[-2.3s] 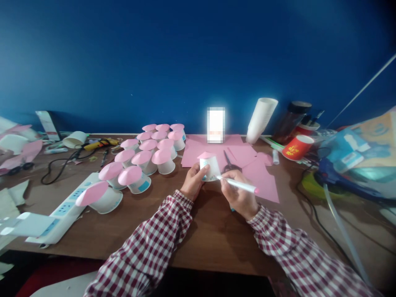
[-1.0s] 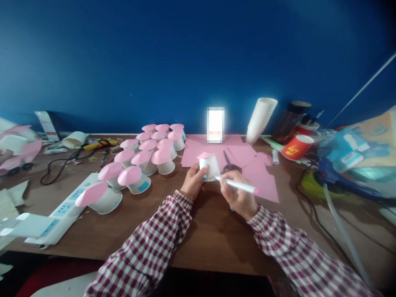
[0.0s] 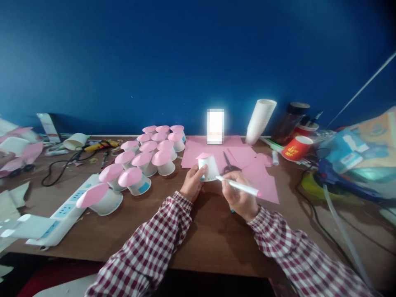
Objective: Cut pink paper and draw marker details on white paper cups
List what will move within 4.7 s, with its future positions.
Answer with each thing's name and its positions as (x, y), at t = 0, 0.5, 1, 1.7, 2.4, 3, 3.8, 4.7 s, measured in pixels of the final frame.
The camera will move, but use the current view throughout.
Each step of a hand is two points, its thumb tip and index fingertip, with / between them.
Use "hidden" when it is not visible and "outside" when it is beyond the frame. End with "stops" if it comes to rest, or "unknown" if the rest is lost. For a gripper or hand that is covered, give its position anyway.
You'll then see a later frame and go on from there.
white paper cup with pink cap: (207, 167) (203, 164) (198, 163) (156, 190) (157, 181) stops
white paper cup with pink cap: (134, 181) (134, 181) (134, 181) (134, 181) (134, 181) (134, 181) (134, 182) (197, 178)
left hand: (208, 164)/(209, 166) (203, 161)/(205, 162) (198, 160)/(199, 156) (160, 196)/(151, 187) (157, 206)/(155, 194) (137, 198)/(125, 190) (141, 187)/(133, 184) (202, 192)/(188, 171)
right hand: (224, 180)/(224, 181) (225, 178)/(225, 175) (225, 175)/(225, 174) (226, 174)/(226, 173) (225, 175)/(225, 174) (223, 176)/(224, 175) (221, 177)/(222, 176) (225, 176)/(222, 170)

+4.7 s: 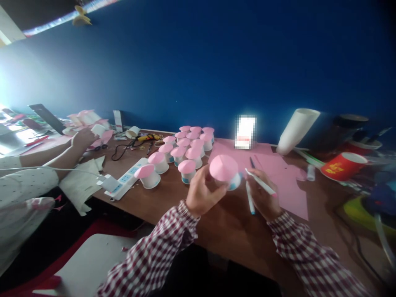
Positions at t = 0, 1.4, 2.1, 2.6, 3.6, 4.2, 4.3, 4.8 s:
white marker with pink end: (261, 182) (256, 183) (267, 178) (267, 176) (268, 179) (267, 179) (264, 182) (261, 185)
white paper cup with pink cap: (225, 172) (232, 160) (231, 161) (232, 163) (231, 162) (232, 163) stops
left hand: (227, 185)/(217, 166) (228, 161)/(233, 161) (226, 161)/(231, 162) (228, 163)/(231, 162) (226, 162)/(231, 163) (229, 163)/(231, 165) (230, 165)/(231, 165) (232, 167)/(235, 168)
right hand: (250, 177)/(248, 171) (249, 177)/(248, 166) (264, 171)/(250, 170) (261, 170)/(253, 172) (260, 169)/(255, 168) (253, 176)/(248, 176) (250, 178)/(246, 175) (247, 181)/(244, 176)

